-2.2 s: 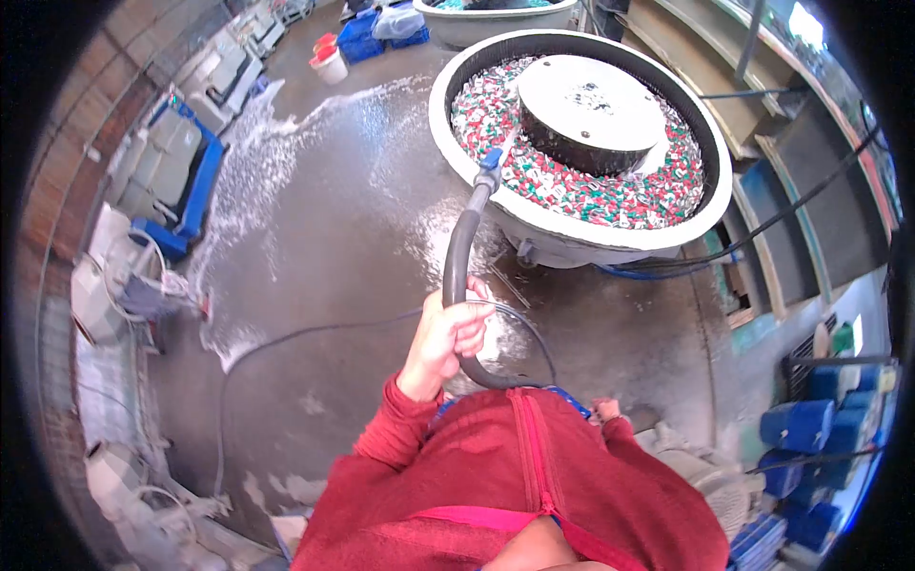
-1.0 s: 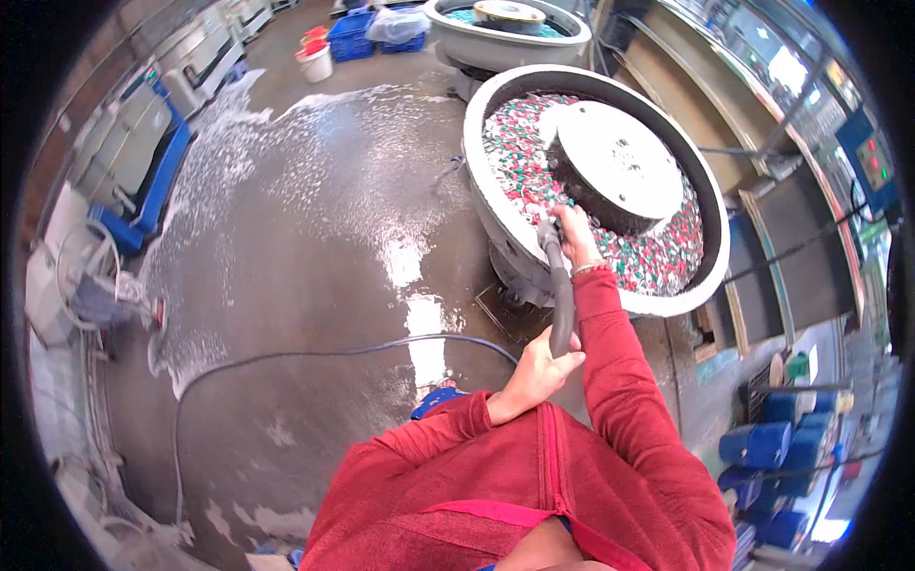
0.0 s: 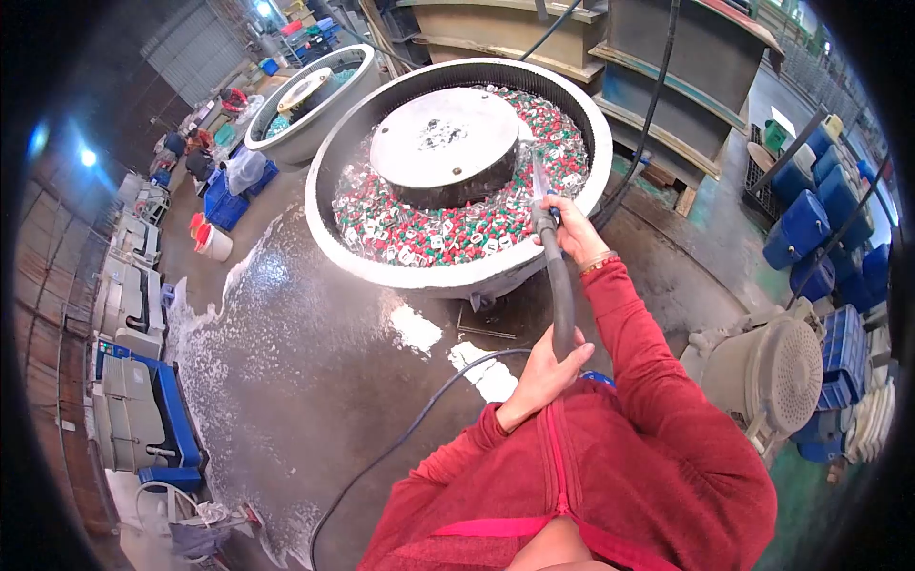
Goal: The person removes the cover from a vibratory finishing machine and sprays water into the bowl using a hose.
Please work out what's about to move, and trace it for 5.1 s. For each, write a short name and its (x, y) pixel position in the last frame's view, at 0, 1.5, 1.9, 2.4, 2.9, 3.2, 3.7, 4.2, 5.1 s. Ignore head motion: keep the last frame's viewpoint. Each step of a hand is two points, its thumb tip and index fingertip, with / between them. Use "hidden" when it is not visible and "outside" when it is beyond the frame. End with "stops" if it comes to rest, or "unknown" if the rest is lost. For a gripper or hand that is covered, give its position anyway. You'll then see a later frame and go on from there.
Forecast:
dark grey water hose with blue valve nozzle: (562, 295) (687, 161) (696, 135) (671, 108) (665, 87) (665, 85) (672, 76) (661, 89) (664, 82)
left hand: (587, 345)/(583, 341) (709, 187)/(701, 182) (712, 154)/(706, 151) (689, 125)/(683, 122) (679, 98)/(680, 104) (680, 94)/(679, 102) (685, 83)/(689, 97) (678, 95)/(677, 100) (675, 91)/(675, 94)
right hand: (544, 203)/(540, 207) (684, 153)/(660, 162) (733, 186)/(718, 191) (710, 164)/(702, 160) (671, 123)/(665, 128) (673, 123)/(668, 127) (673, 113)/(668, 119) (686, 81)/(681, 85) (798, 38)/(795, 42)

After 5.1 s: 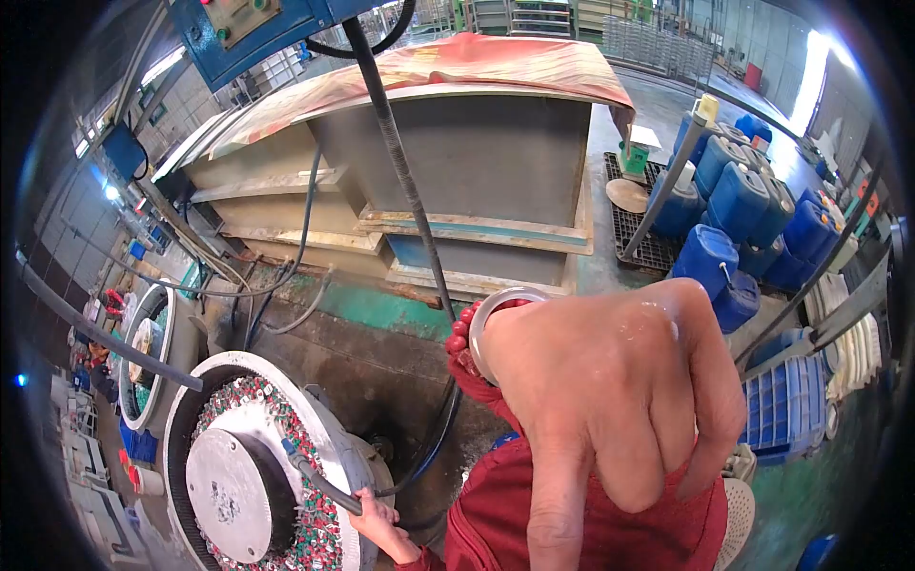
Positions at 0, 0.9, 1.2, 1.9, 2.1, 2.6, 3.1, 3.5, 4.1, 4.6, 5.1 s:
dark grey water hose with blue valve nozzle: (336, 494) (335, 490) (335, 494) (335, 497) (334, 497) (335, 495) (339, 495) (344, 495) (353, 496) stops
left hand: (362, 489)/(363, 495) (362, 490)/(364, 496) (362, 492)/(364, 497) (359, 492)/(362, 497) (360, 493)/(362, 498) (359, 492)/(362, 497) (365, 494)/(364, 497) (372, 493)/(363, 488) (383, 492)/(373, 489) stops
right hand: (722, 460)/(679, 471) (694, 554)/(680, 523) (693, 548)/(669, 514) (244, 315)/(223, 353) (268, 394)/(269, 415) (325, 419)/(326, 424) (360, 421)/(359, 434) (406, 429)/(395, 437) (411, 424)/(402, 433) (422, 414)/(411, 424) (415, 424)/(408, 433)

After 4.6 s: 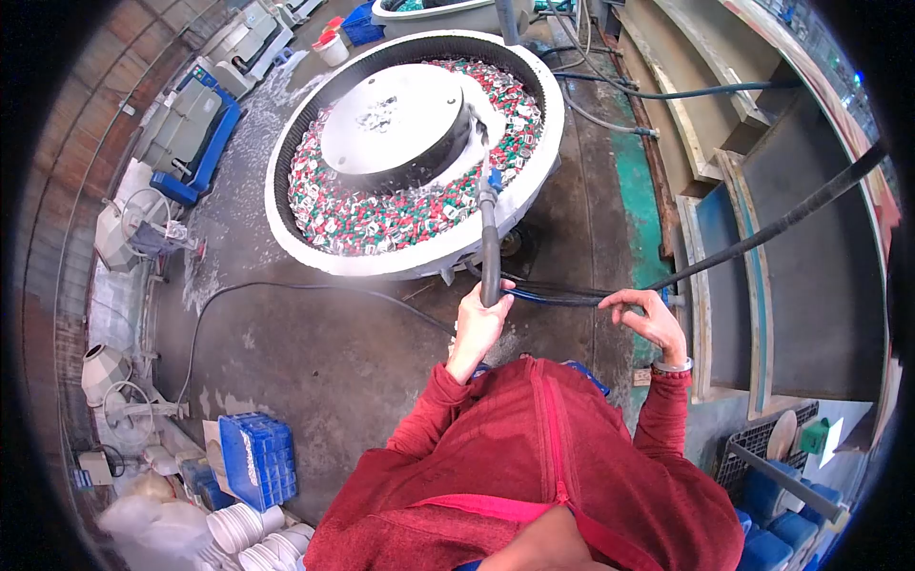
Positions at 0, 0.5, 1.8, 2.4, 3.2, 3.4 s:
dark grey water hose with blue valve nozzle: (490, 263) (489, 265) (494, 260) (477, 273) (481, 253) (467, 272)
left hand: (511, 296)/(509, 285) (509, 300)/(508, 291) (515, 292)/(514, 282) (503, 308)/(499, 297) (504, 287)/(504, 275) (486, 305)/(484, 295)
right hand: (627, 319)/(609, 307) (615, 314)/(597, 306) (624, 353)/(612, 360) (619, 383)/(610, 392) (617, 384)/(606, 392) (613, 387)/(603, 396)

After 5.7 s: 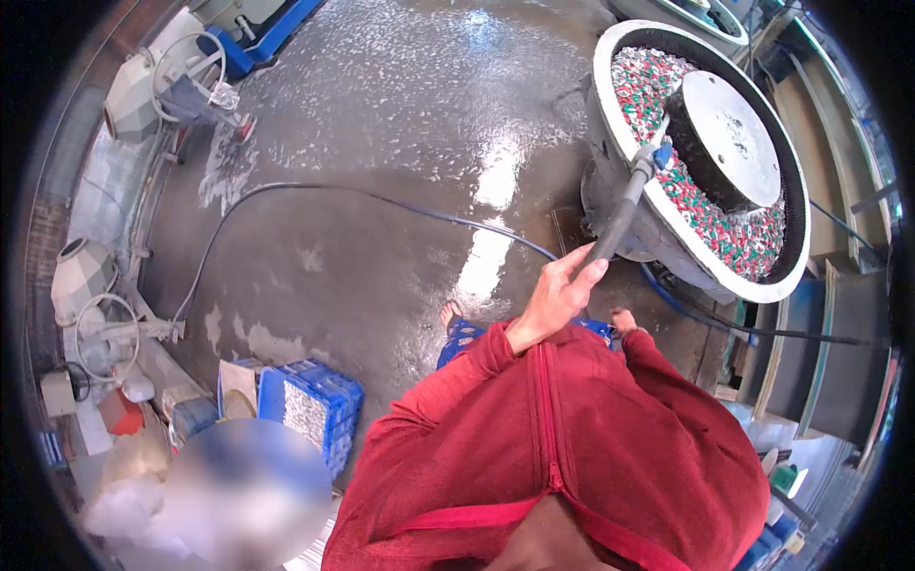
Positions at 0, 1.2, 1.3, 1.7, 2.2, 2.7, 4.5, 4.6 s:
dark grey water hose with blue valve nozzle: (612, 236) (591, 111) (602, 140) (605, 113) (579, 80) (566, 79) (593, 106) (590, 101)
left hand: (599, 263)/(604, 251) (576, 130)/(592, 137) (583, 134)/(597, 140) (583, 104)/(595, 112) (565, 81)/(573, 73) (548, 79)/(559, 74) (601, 122)/(608, 111) (595, 108)/(602, 97)
right hand: (605, 321)/(606, 311) (681, 107)/(678, 112) (667, 85)/(663, 93) (636, 63)/(636, 69) (614, 45)/(615, 50) (615, 57)/(616, 63) (629, 58)/(628, 68) (627, 58)/(625, 68)

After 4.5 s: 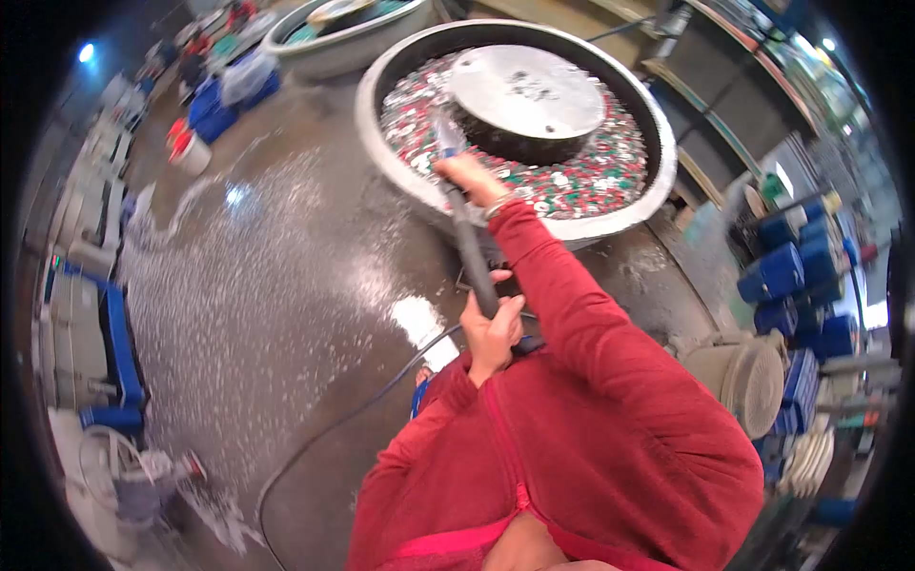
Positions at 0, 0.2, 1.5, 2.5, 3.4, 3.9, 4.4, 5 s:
dark grey water hose with blue valve nozzle: (476, 268) (467, 265) (496, 258) (546, 276) (490, 284) (407, 285) (408, 208) (381, 230)
left hand: (518, 299)/(505, 274) (502, 293)/(489, 269) (492, 299)/(486, 275) (564, 316)/(563, 294) (520, 321)/(507, 297) (439, 319)/(427, 294) (397, 280)/(389, 251) (379, 257)/(375, 241)
right hand: (434, 166)/(441, 174) (429, 164)/(435, 174) (496, 181)/(495, 190) (567, 194)/(561, 203) (466, 177)/(459, 189) (459, 229)/(448, 225) (467, 302)/(470, 287) (463, 287)/(462, 297)

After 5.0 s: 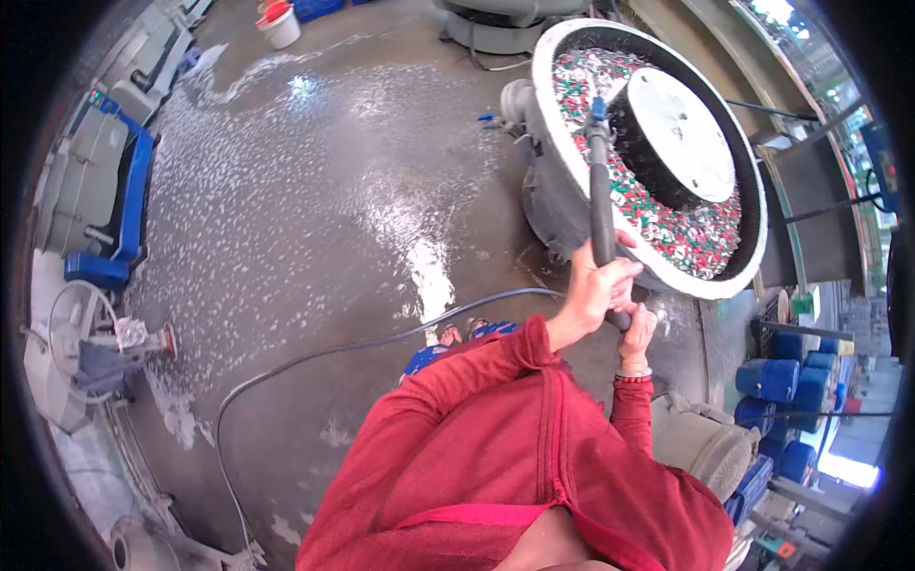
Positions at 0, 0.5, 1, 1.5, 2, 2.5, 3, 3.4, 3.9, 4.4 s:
dark grey water hose with blue valve nozzle: (602, 221) (625, 174) (644, 152) (648, 129) (633, 126) (627, 113) (630, 117) (627, 108) (615, 94) (592, 93)
left hand: (636, 265)/(633, 245) (650, 203)/(647, 190) (585, 27)/(585, 51) (316, 42)/(321, 63) outside outside/(298, 17) outside/(303, 11) outside outside (299, 72)/(310, 78)
right hand: (636, 308)/(621, 312) (614, 255)/(620, 251) (626, 178)/(630, 195) (626, 148)/(630, 165) (609, 146)/(614, 166) (606, 145)/(606, 164) (610, 149)/(611, 164) (611, 146)/(610, 164) (591, 123)/(598, 137) (565, 122)/(577, 129)

